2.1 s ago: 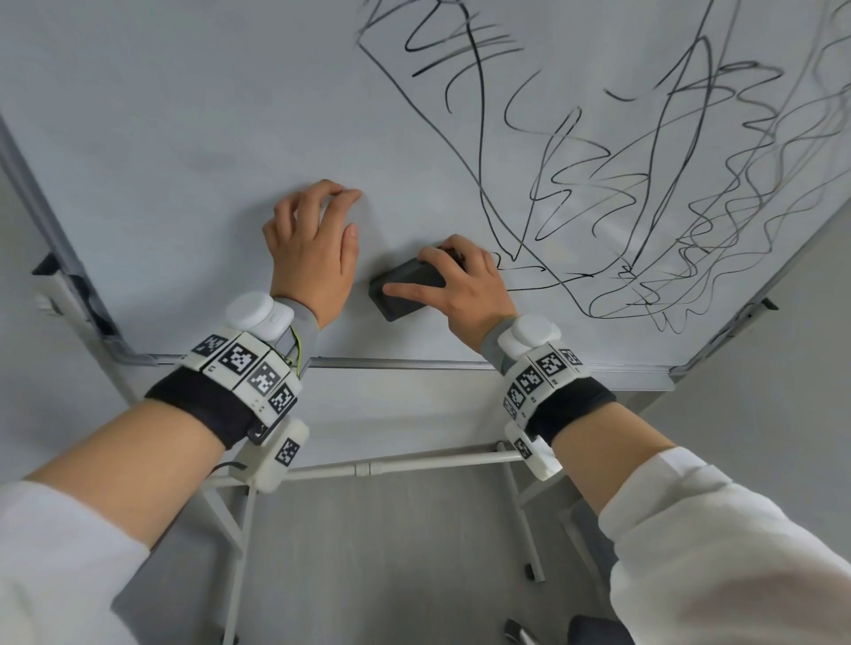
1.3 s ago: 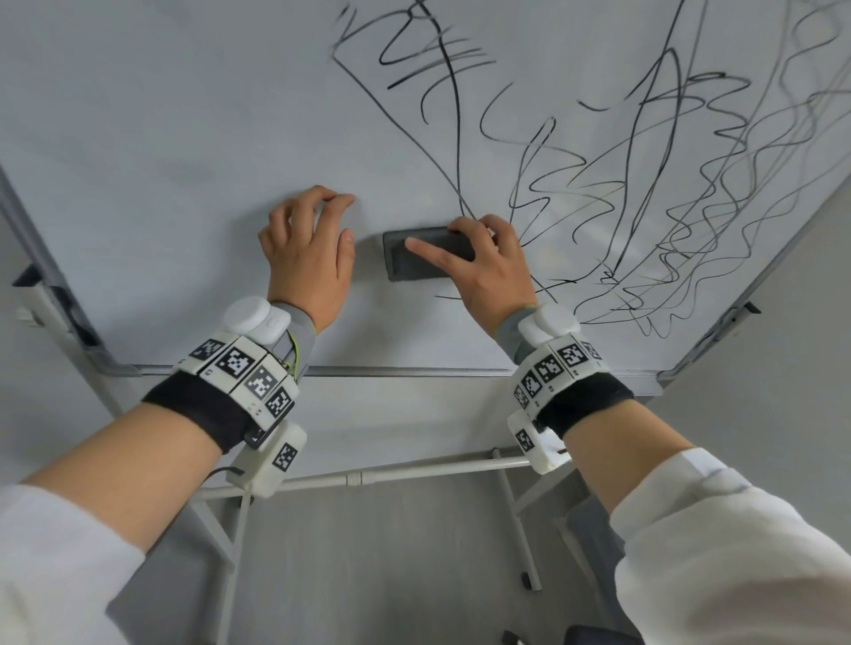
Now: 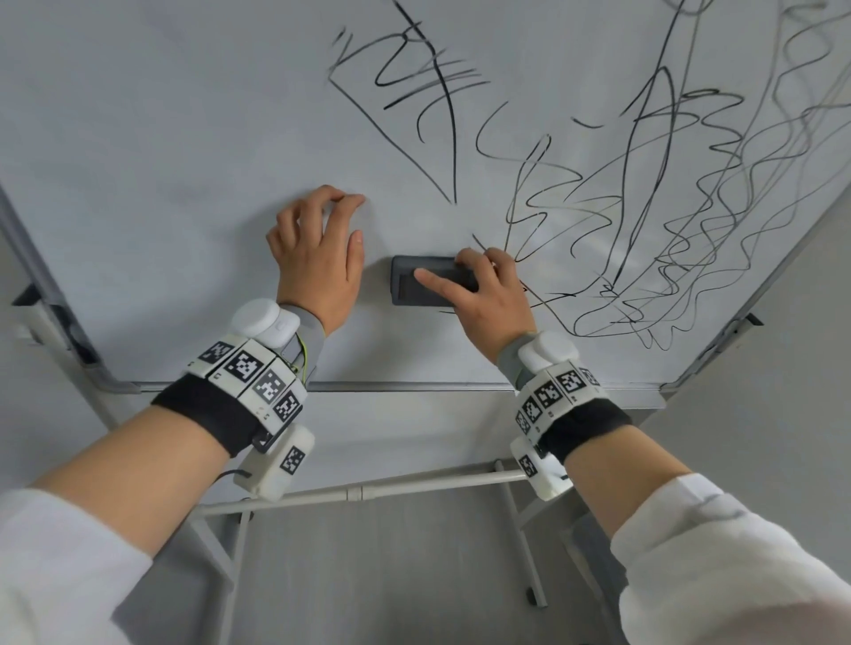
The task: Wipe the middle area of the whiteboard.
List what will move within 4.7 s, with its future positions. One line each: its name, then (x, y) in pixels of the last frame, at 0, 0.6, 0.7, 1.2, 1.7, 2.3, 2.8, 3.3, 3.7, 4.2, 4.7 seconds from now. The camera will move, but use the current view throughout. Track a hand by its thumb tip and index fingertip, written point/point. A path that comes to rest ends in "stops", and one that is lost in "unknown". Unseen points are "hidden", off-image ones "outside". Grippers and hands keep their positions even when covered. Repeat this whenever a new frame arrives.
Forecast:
dark gray whiteboard eraser: (436, 281) (442, 203) (437, 216) (433, 182) (428, 154) (424, 147) (401, 135) (382, 129) (387, 73) (358, 108) (362, 105)
left hand: (350, 236)/(358, 203) (350, 210)/(356, 170) (350, 207)/(354, 169) (348, 182)/(350, 144) (343, 162)/(341, 123) (335, 148)/(338, 111) (319, 121)/(317, 84) (305, 116)/(306, 75) (274, 99)/(275, 26) (259, 96)/(248, 10) (265, 94)/(255, 10)
right hand: (473, 285)/(427, 262) (465, 214)/(443, 175) (462, 222)/(433, 189) (453, 199)/(434, 153) (445, 183)/(429, 124) (442, 176)/(426, 112) (422, 164)/(405, 99) (402, 159)/(385, 92) (400, 116)/(391, 34) (385, 137)/(355, 70) (389, 132)/(356, 65)

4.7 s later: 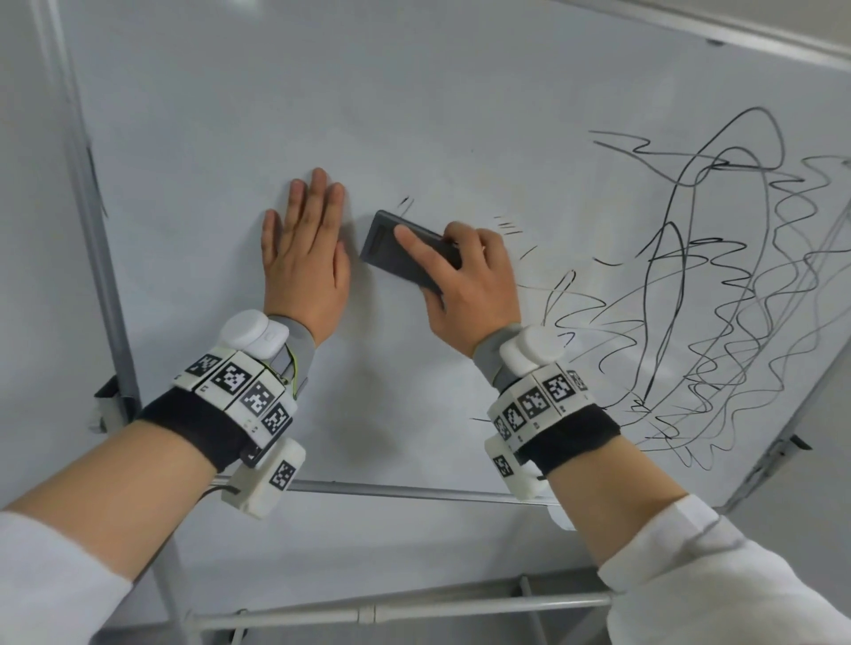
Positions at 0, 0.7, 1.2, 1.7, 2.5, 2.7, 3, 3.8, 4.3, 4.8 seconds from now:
dark gray whiteboard eraser: (411, 254) (430, 212) (463, 210) (519, 226) (590, 242) (543, 269) (593, 255) (549, 290) (554, 315) (555, 324)
left hand: (329, 244)/(330, 185) (334, 239)/(332, 182) (343, 242)/(350, 191) (377, 248)/(391, 200) (418, 266)/(417, 212) (434, 269)/(421, 211) (450, 269)/(441, 212) (476, 275)/(451, 213) (483, 284)/(467, 222) (479, 293)/(481, 234)
right hand: (433, 274)/(409, 225) (441, 243)/(436, 186) (469, 246)/(477, 185) (519, 256)/(539, 204) (570, 271)/(612, 221) (535, 295)/(562, 249) (573, 280)/(616, 234) (555, 315)/(564, 269) (565, 335)/(562, 295) (563, 346)/(562, 304)

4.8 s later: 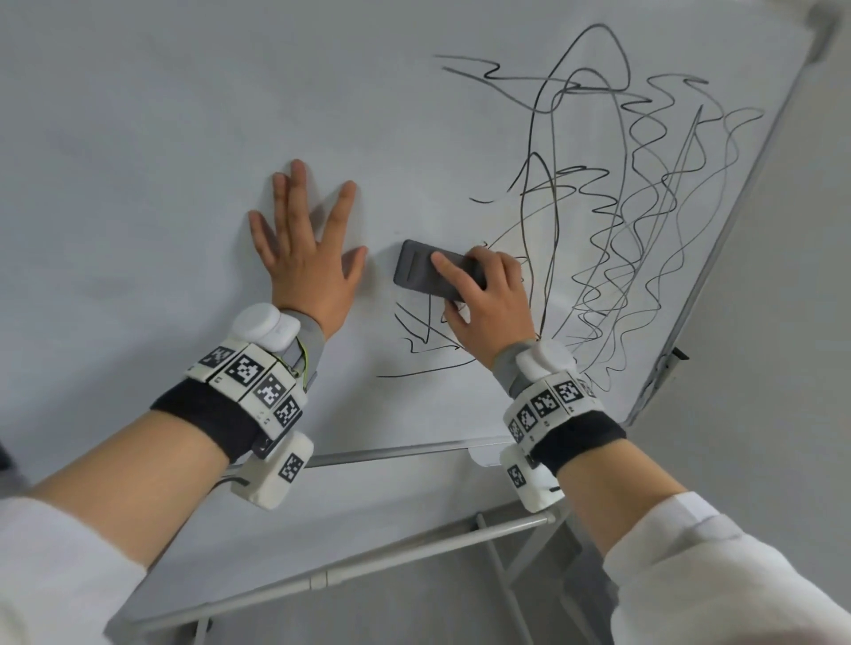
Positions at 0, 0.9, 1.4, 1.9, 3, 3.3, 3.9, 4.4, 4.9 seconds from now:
dark gray whiteboard eraser: (440, 273) (422, 321) (416, 344) (414, 328) (400, 379) (400, 360) (409, 368) (405, 364) (434, 342)
left hand: (357, 248)/(347, 183) (361, 275)/(357, 217) (340, 292)/(352, 237) (326, 317)/(347, 254) (321, 328)/(340, 273) (318, 336)/(339, 275) (331, 335)/(341, 277) (325, 344)/(348, 280) (339, 344)/(366, 287)
right hand: (452, 294)/(442, 251) (445, 331)/(421, 303) (443, 348)/(414, 326) (441, 339)/(414, 313) (433, 378)/(391, 364) (435, 364)/(396, 347) (442, 370)/(405, 354) (441, 367)/(399, 350) (459, 352)/(436, 324)

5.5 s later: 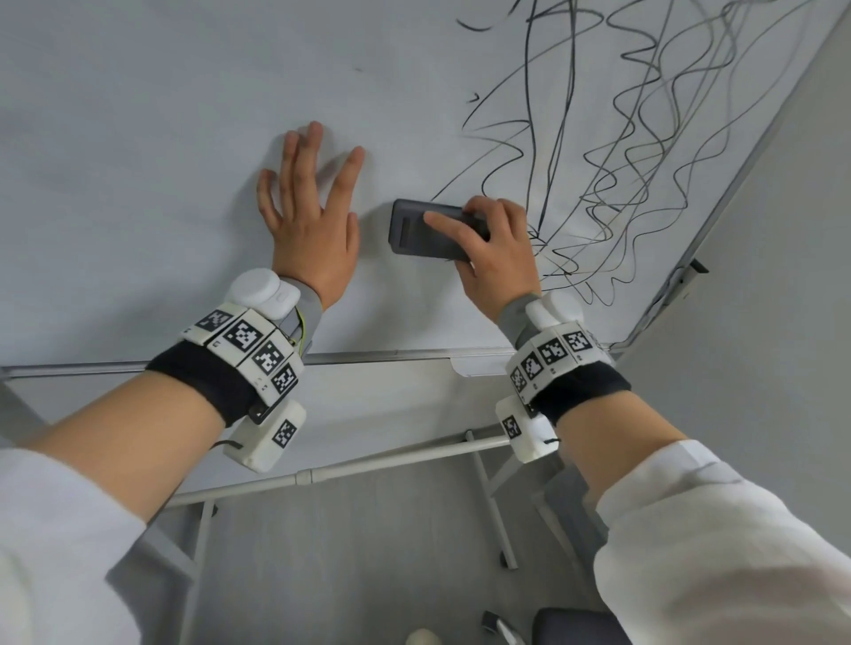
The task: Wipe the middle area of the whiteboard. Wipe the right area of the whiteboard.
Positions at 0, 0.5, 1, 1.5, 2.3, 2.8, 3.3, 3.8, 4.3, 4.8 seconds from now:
dark gray whiteboard eraser: (437, 231) (461, 234) (460, 278) (468, 255) (492, 151) (497, 119) (486, 122) (505, 57) (521, 13) outside
left hand: (341, 216)/(355, 150) (359, 213)/(370, 149) (363, 214)/(371, 150) (379, 203)/(392, 143) (371, 172)/(395, 118) (363, 144)/(387, 87) (368, 113)/(391, 48) (374, 88)/(398, 19) (365, 56)/outside (347, 35)/outside
right hand: (471, 245)/(437, 207) (490, 249)/(465, 212) (495, 281)/(456, 256) (497, 262)/(465, 234) (505, 189)/(504, 124) (511, 158)/(511, 88) (504, 156)/(499, 83) (521, 105)/(526, 14) (523, 73)/outside (539, 39)/outside

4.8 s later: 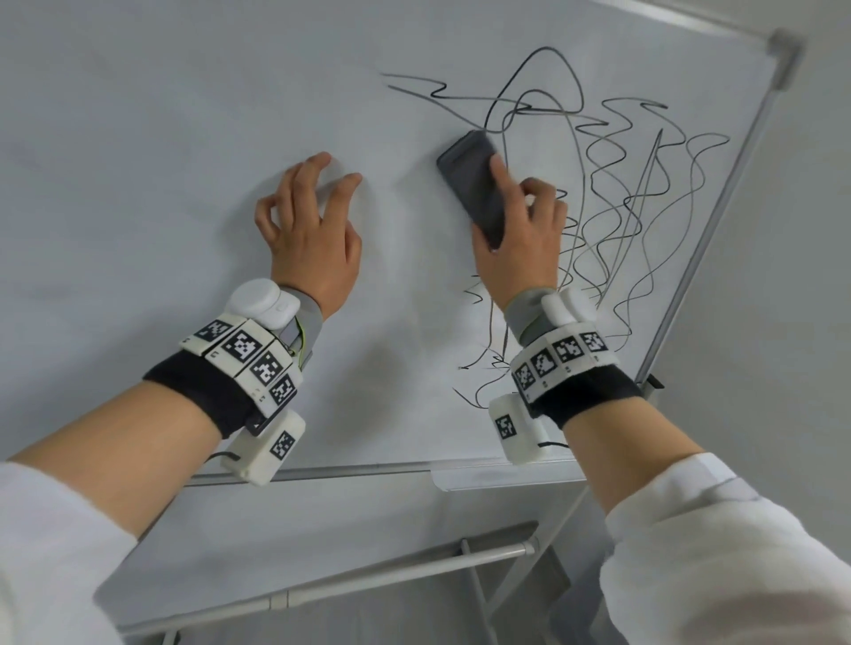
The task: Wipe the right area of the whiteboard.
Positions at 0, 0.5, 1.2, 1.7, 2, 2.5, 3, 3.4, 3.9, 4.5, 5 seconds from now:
dark gray whiteboard eraser: (479, 188) (505, 155) (458, 150) (445, 132) (450, 116) (400, 108) (382, 101) (389, 104) (504, 102) (524, 105) (526, 95)
left hand: (335, 228)/(351, 180) (333, 220)/(352, 172) (335, 200)/(348, 143) (329, 182)/(343, 124) (323, 173)/(336, 114) (315, 162)/(328, 105) (316, 158)/(328, 106) (314, 159)/(323, 105) (347, 160)/(357, 107) (382, 165)/(394, 112) (399, 165)/(411, 116)
right hand: (480, 225)/(497, 165) (490, 198)/(527, 136) (449, 187)/(483, 129) (439, 173)/(471, 113) (432, 158)/(472, 93) (398, 148)/(429, 80) (389, 145)/(403, 75) (394, 149)/(404, 81) (481, 145)/(521, 88) (497, 151)/(541, 93) (498, 141)/(543, 79)

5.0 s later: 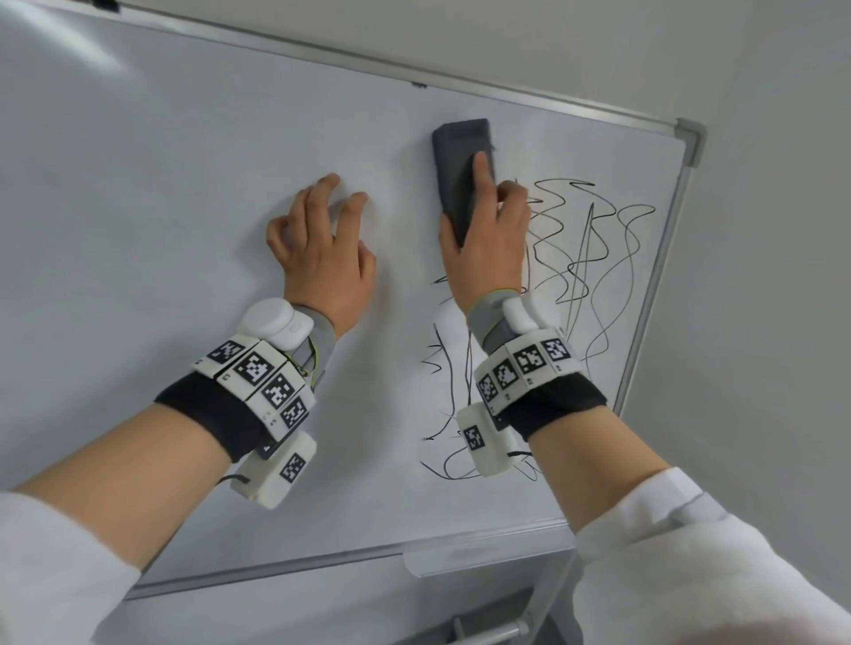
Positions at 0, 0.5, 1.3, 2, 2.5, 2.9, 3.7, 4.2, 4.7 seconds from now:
dark gray whiteboard eraser: (465, 181) (487, 170) (534, 177) (522, 215) (502, 253) (499, 250) (444, 302) (438, 296) (435, 346)
left hand: (350, 247)/(360, 202) (371, 242)/(380, 205) (377, 246)/(389, 207) (378, 255)/(386, 213) (376, 278)/(388, 234) (368, 292)/(382, 249) (364, 310)/(377, 265) (361, 311)/(377, 266) (363, 330)/(376, 286)
right hand: (444, 221)/(479, 167) (465, 206)/(500, 152) (513, 211)/(547, 164) (503, 250)/(534, 204) (481, 285)/(514, 240) (484, 285)/(509, 238) (457, 336)/(453, 289) (452, 331)/(447, 285) (460, 375)/(441, 337)

